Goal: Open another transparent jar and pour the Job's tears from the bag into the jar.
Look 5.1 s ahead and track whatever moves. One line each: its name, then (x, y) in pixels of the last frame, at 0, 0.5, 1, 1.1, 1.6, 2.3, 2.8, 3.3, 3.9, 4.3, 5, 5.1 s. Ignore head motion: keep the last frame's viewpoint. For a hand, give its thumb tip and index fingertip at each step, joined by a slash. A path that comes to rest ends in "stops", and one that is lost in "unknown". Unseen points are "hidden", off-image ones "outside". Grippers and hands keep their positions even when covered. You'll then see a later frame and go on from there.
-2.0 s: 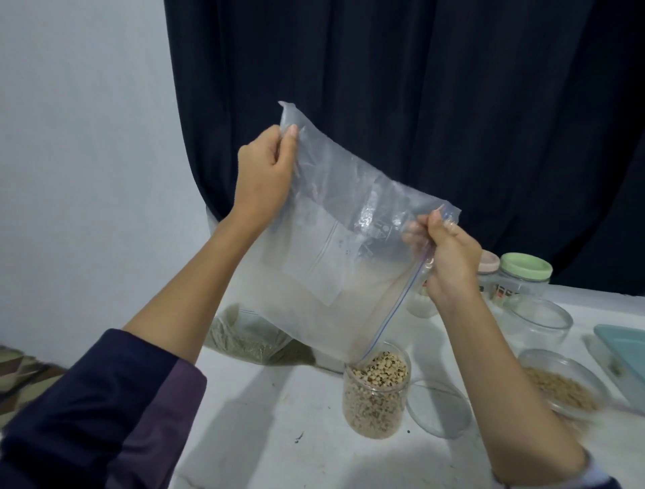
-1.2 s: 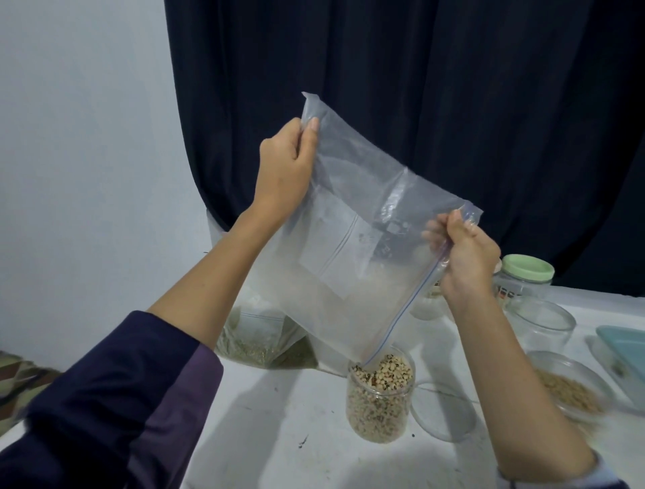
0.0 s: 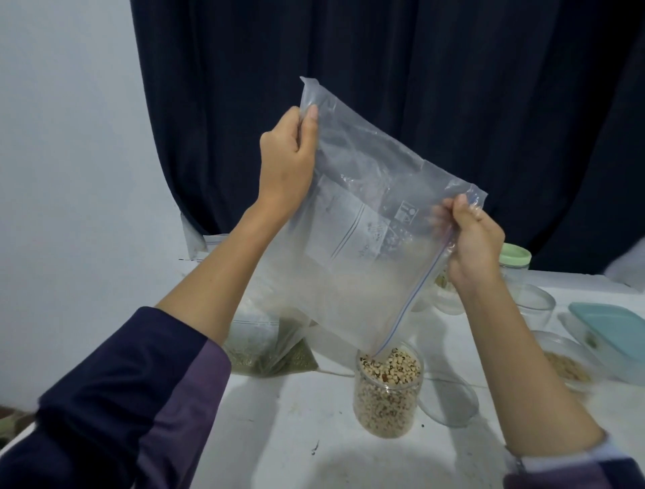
clear zip bag with white label (Job's tears bag): (365, 230) (374, 237) (528, 231) (565, 229) outside outside outside outside outside outside outside outside
plastic box with teal lid: (610, 338) (610, 338) (610, 338) (610, 338) (610, 338) (610, 338) (610, 338) (610, 338) (610, 338) (609, 333) (625, 345) (635, 346)
left hand: (311, 110)/(304, 143) (323, 123)/(308, 152) (422, 237)/(447, 198) (465, 284)/(516, 230) (605, 242)/(630, 257) (601, 319)/(584, 277) (623, 394)/(587, 375) outside/(596, 404) (619, 408)/(583, 375) outside/(611, 380) outside/(591, 365) outside/(596, 364)
right hand: (456, 196)/(443, 202) (468, 186)/(458, 194) (636, 197)/(633, 197) outside outside outside outside outside outside outside/(638, 334) outside outside

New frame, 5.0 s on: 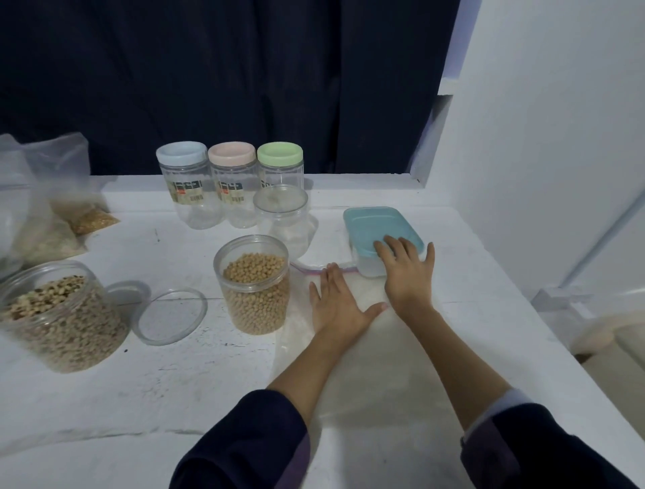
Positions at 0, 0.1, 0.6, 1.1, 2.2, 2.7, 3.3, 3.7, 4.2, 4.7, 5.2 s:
transparent jar of Job's tears: (63, 319) (63, 319) (63, 319) (63, 319) (63, 319) (56, 322) (53, 323) (46, 325) (52, 323) (61, 330) (80, 322)
clear round jar lid: (170, 317) (170, 317) (170, 317) (170, 317) (170, 317) (174, 311) (54, 277) (40, 289) (30, 291) (33, 298) (46, 294)
left hand: (384, 300)/(332, 261) (385, 299)/(335, 260) (302, 203)/(288, 196) (264, 260)/(237, 227) (103, 182)/(116, 192) (60, 264)/(73, 267) (38, 262)/(73, 268) (22, 287)/(65, 273) (11, 269)/(70, 271) (32, 278)/(43, 281) (30, 280)/(65, 279)
right hand: (398, 274)/(383, 248) (400, 269)/(386, 242) (339, 280)/(321, 261) (281, 321)/(288, 291) (164, 229)/(151, 198) (135, 337)/(149, 279) (44, 288)/(61, 258) (22, 306)/(46, 274) (35, 300)/(44, 262) (2, 342)/(28, 267) (6, 240)/(108, 242)

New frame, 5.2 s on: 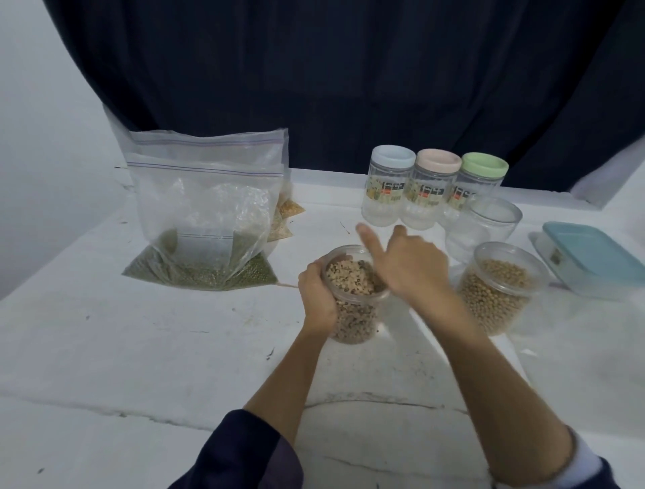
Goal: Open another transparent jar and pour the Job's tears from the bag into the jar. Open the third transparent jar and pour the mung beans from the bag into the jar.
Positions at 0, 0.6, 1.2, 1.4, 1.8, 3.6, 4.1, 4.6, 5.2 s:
transparent jar of Job's tears: (354, 300) (355, 306) (456, 346) (511, 362) (517, 348) stops
clear round jar lid: (356, 273) (356, 275) (458, 310) (512, 328) (527, 327) stops
transparent jar for mung beans: (483, 229) (483, 229) (483, 229) (483, 229) (483, 229) hidden hidden (342, 315) (334, 309)
clear round jar lid: (494, 210) (494, 210) (494, 210) (494, 210) (494, 210) (346, 268) (341, 272) (336, 276) (367, 228)
left hand: (316, 258)/(342, 261) (329, 263)/(347, 261) (411, 293)/(440, 290) (461, 300)/(488, 299) (445, 286)/(460, 276) unknown
right hand: (355, 225)/(391, 235) (330, 294)/(350, 229) (425, 324)/(418, 290) (466, 313)/(473, 302) (460, 238)/(470, 248) (309, 281)/(305, 263) unknown

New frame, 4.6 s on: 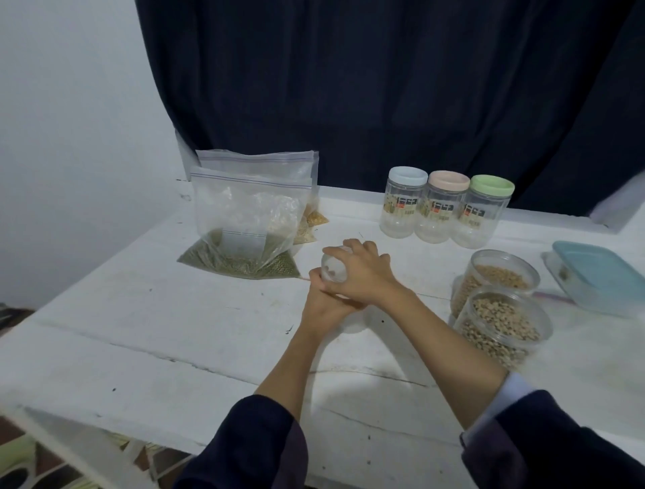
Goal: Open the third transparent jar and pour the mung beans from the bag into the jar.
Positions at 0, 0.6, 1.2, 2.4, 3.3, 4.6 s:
transparent jar for mung beans: (351, 300) (344, 294) (345, 293) hidden (282, 276) (282, 276)
clear round jar lid: (348, 266) (373, 225) (391, 308) hidden hidden (328, 278)
zip bag of mung beans: (245, 226) (245, 226) (245, 226) (244, 228) (204, 202) (210, 263)
left hand: (376, 306)/(341, 271) (359, 307)/(329, 270) (358, 305)/(322, 268) (215, 192)/(218, 204) (188, 120)/(209, 154) (208, 203)/(205, 204)
right hand: (317, 274)/(323, 246) (366, 211)/(359, 203) (407, 303)/(418, 299) (249, 180)/(258, 172) (198, 123)/(200, 135) (227, 204)/(226, 199)

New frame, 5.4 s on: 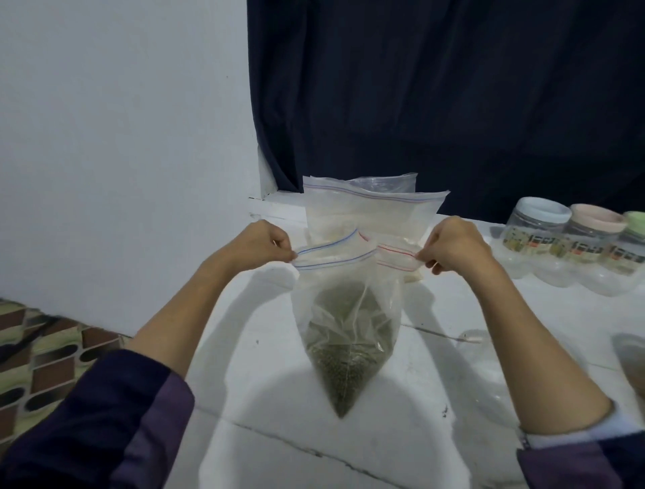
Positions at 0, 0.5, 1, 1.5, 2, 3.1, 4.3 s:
zip bag of mung beans: (348, 318) (349, 316) (348, 320) (353, 275) (334, 292) (354, 225) (356, 199)
left hand: (294, 257)/(280, 259) (281, 248)/(267, 251) (358, 248)/(356, 246) (280, 188)/(297, 184) (254, 220)/(275, 224) (243, 226)/(280, 238) (279, 153)/(280, 164)
right hand: (419, 256)/(425, 259) (429, 238)/(438, 240) (349, 274)/(361, 274) (418, 202)/(426, 217) (346, 196)/(355, 233) (341, 129)/(345, 142) (404, 114)/(399, 127)

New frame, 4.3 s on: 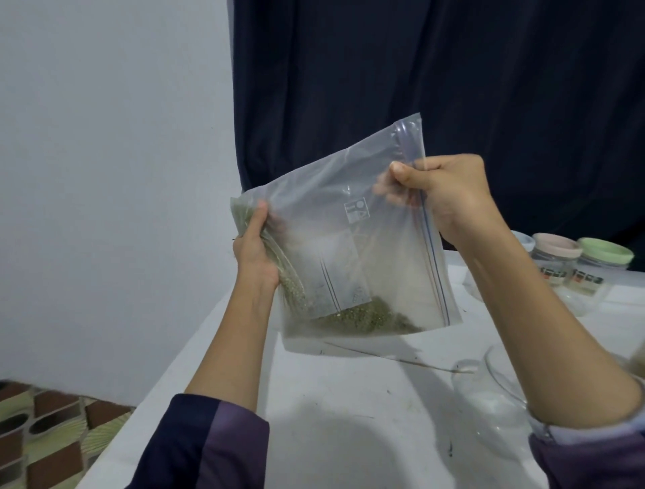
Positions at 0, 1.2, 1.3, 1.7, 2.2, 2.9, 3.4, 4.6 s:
zip bag of mung beans: (348, 242) (417, 244) (429, 244) (460, 254) (486, 269) (495, 282) (488, 279) (492, 272)
left hand: (272, 201)/(271, 210) (313, 145)/(323, 180) (320, 141)/(332, 174) (347, 165)/(356, 183) (374, 144)/(386, 182) (394, 162)/(409, 190) (403, 154)/(411, 182) (412, 126)/(400, 173)
right hand: (389, 167)/(386, 178) (498, 166)/(488, 180) (512, 165)/(504, 179) (545, 185)/(537, 197) (580, 195)/(571, 213) (577, 206)/(574, 217) (569, 204)/(565, 215) (587, 198)/(578, 212)

